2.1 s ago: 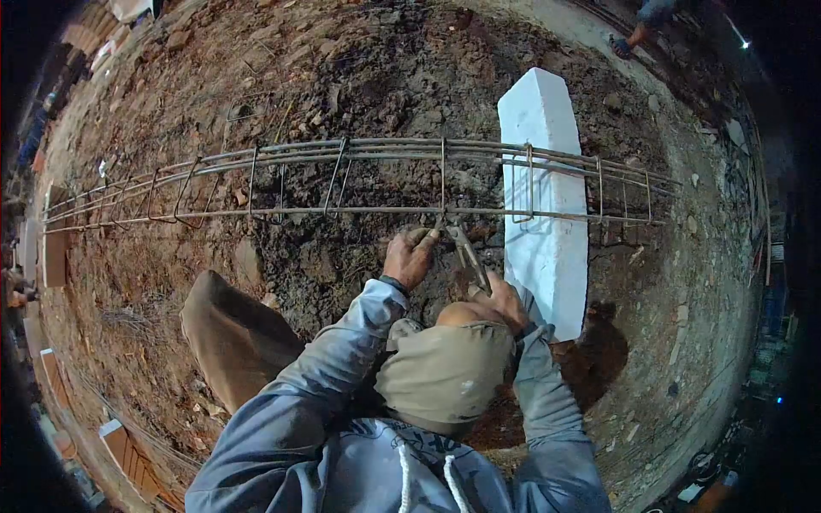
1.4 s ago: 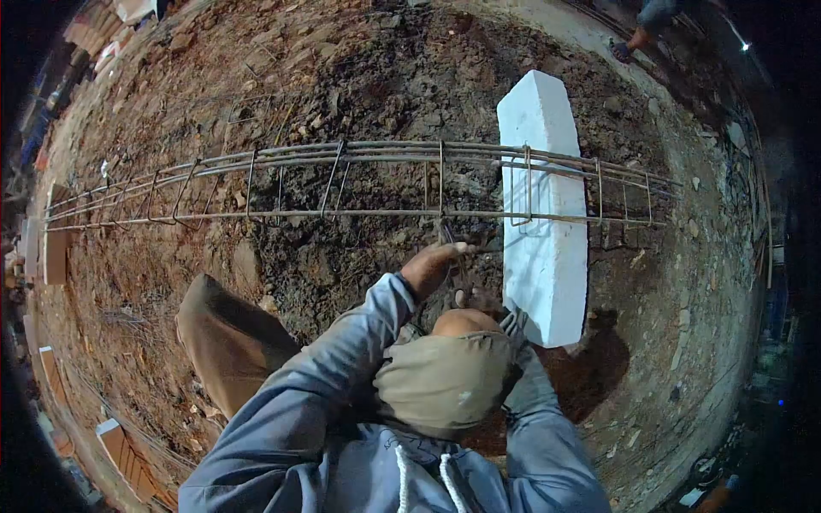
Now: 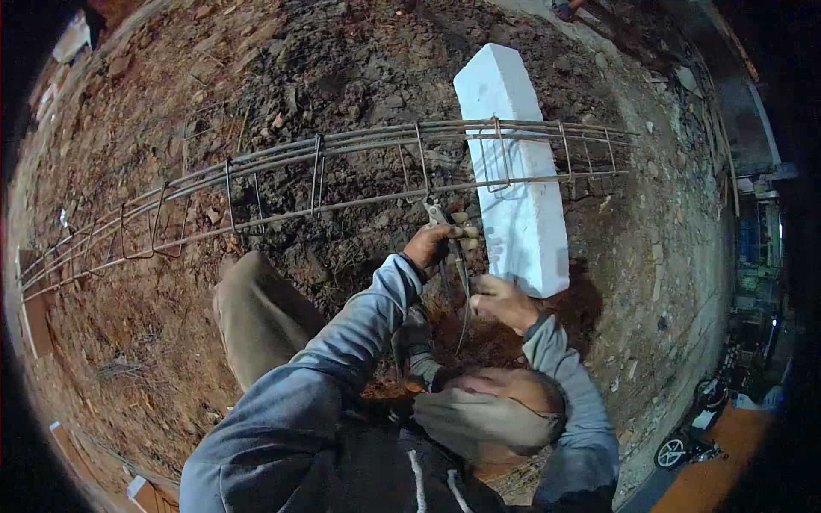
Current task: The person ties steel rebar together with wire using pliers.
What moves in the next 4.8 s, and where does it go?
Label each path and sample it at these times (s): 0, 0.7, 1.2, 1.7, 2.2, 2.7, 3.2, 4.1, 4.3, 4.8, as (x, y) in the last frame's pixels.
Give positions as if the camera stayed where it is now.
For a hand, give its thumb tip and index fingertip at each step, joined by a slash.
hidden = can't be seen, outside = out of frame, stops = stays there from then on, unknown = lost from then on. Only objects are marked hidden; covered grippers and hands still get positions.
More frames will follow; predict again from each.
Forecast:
steel pliers: (453, 250) (448, 233) (450, 237) (448, 233) (449, 244) (444, 253) (432, 247) (492, 165) (474, 150) (474, 157)
thin tie wire: (459, 231) hidden hidden hidden hidden hidden hidden (415, 216) (451, 218) (363, 240)
left hand: (451, 224)/(466, 219) (460, 207)/(468, 223) (453, 207)/(469, 208) (458, 205)/(454, 220) (447, 202)/(460, 214) (435, 217)/(437, 226) (419, 220)/(398, 227) (411, 211)/(405, 219) (454, 221)/(446, 224) (367, 240)/(363, 236)
right hand: (472, 298)/(471, 284) (475, 278)/(494, 259) (445, 281)/(462, 295) (462, 285)/(466, 288) (449, 276)/(442, 282) (435, 279)/(441, 283) (421, 280)/(416, 282) (467, 194)/(503, 182) (466, 187)/(496, 167) (374, 238)/(374, 232)

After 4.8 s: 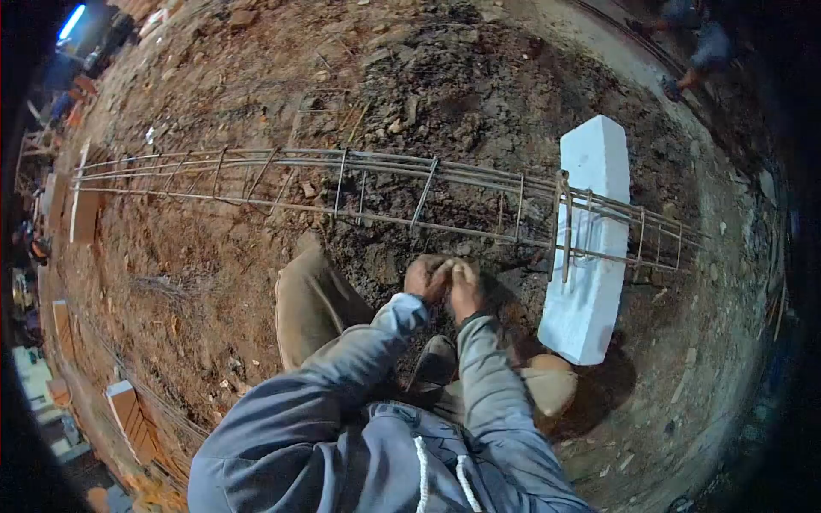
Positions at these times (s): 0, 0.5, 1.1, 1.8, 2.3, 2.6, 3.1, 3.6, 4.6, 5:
thin tie wire: (446, 263) (424, 253) (429, 233) (430, 229) (428, 231) (425, 227) (423, 233) (420, 229) (420, 243) (422, 233)
left hand: (452, 265)/(448, 260) (403, 233)/(405, 221) (421, 229)/(419, 224) (423, 227)/(425, 210) (427, 227)/(425, 209) (425, 227)/(422, 219) (412, 234)/(422, 231) (408, 222)/(418, 218) (421, 227)/(426, 239) (424, 235)/(420, 233)
right hand: (457, 264)/(457, 259) (443, 267)/(442, 264) (443, 236)/(438, 231) (432, 237)/(436, 231) (432, 244)/(431, 235) (430, 238)/(431, 236) (422, 232)/(430, 239) (421, 229)/(429, 237) (410, 270)/(408, 275) (551, 230)/(576, 217)

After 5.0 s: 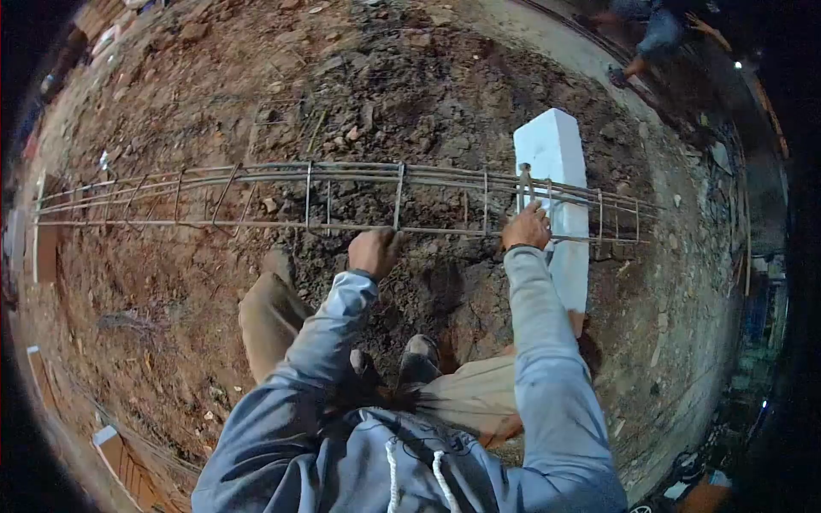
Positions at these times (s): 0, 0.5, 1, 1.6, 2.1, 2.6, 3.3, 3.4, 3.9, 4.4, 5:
steel pliers: (527, 203) (418, 283) (418, 266) (406, 308) (427, 281) (425, 279) (413, 287) (416, 292) (418, 263) (418, 283) (343, 302)
thin tie wire: (395, 236) (395, 244) (391, 243) hidden hidden hidden hidden hidden hidden hidden (308, 257)
left hand: (398, 238)/(393, 235) (385, 247)/(379, 247) (388, 246)/(382, 255) (407, 240)/(414, 250) (422, 239)/(442, 250) (421, 239)/(430, 258) (414, 244)/(429, 258) (407, 243)/(424, 254) (418, 239)/(412, 252) (422, 242)/(422, 258) (316, 270)/(319, 290)
right hand: (517, 220)/(539, 205) (408, 297)/(423, 285) (427, 295)/(426, 253) (401, 307)/(405, 303) (415, 312)/(414, 322) (424, 319)/(432, 308) (403, 311)/(410, 324) (411, 313)/(403, 323) (443, 313)/(449, 305) (423, 300)/(423, 321) (357, 319)/(359, 287)

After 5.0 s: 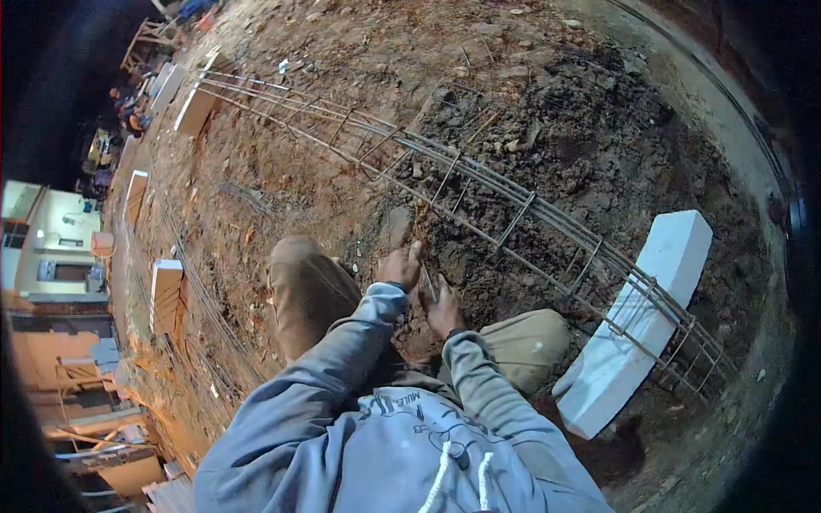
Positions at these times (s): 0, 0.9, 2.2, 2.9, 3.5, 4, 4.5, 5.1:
thin tie wire: (418, 231) (424, 218) (434, 208) (441, 213) (437, 211) (425, 208) (424, 208) (431, 207)
left hand: (418, 244)/(413, 261) (425, 201)/(425, 196) (423, 202)/(431, 196) (426, 206)/(434, 203) (429, 204)/(432, 199) (413, 207)/(417, 202) (410, 202)/(425, 204) (427, 211)/(436, 212)
right hand: (429, 300)/(446, 277) (428, 250)/(424, 244) (443, 212)/(446, 208) (441, 225)/(454, 215) (432, 224)/(443, 214) (435, 213)/(437, 214) (427, 209)/(432, 213) (431, 200)/(434, 219)

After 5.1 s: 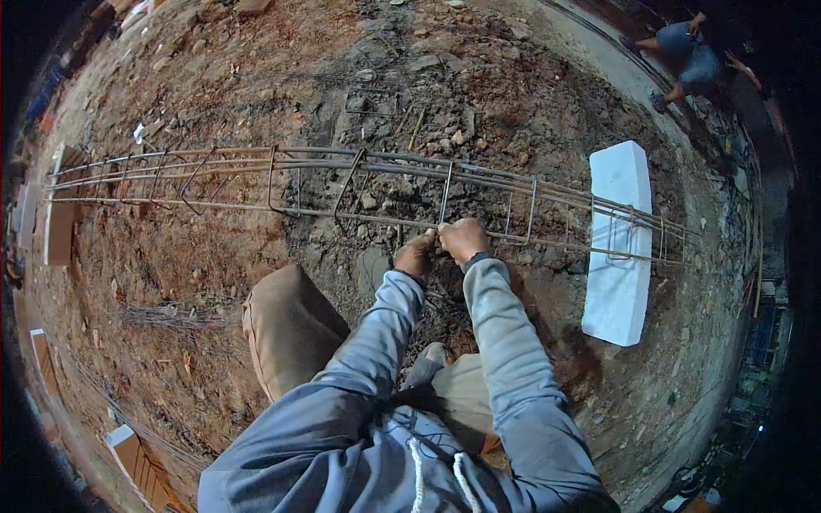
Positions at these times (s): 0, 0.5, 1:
right hand: (440, 224)/(448, 243) (441, 227)/(444, 240) (441, 244)/(445, 250)

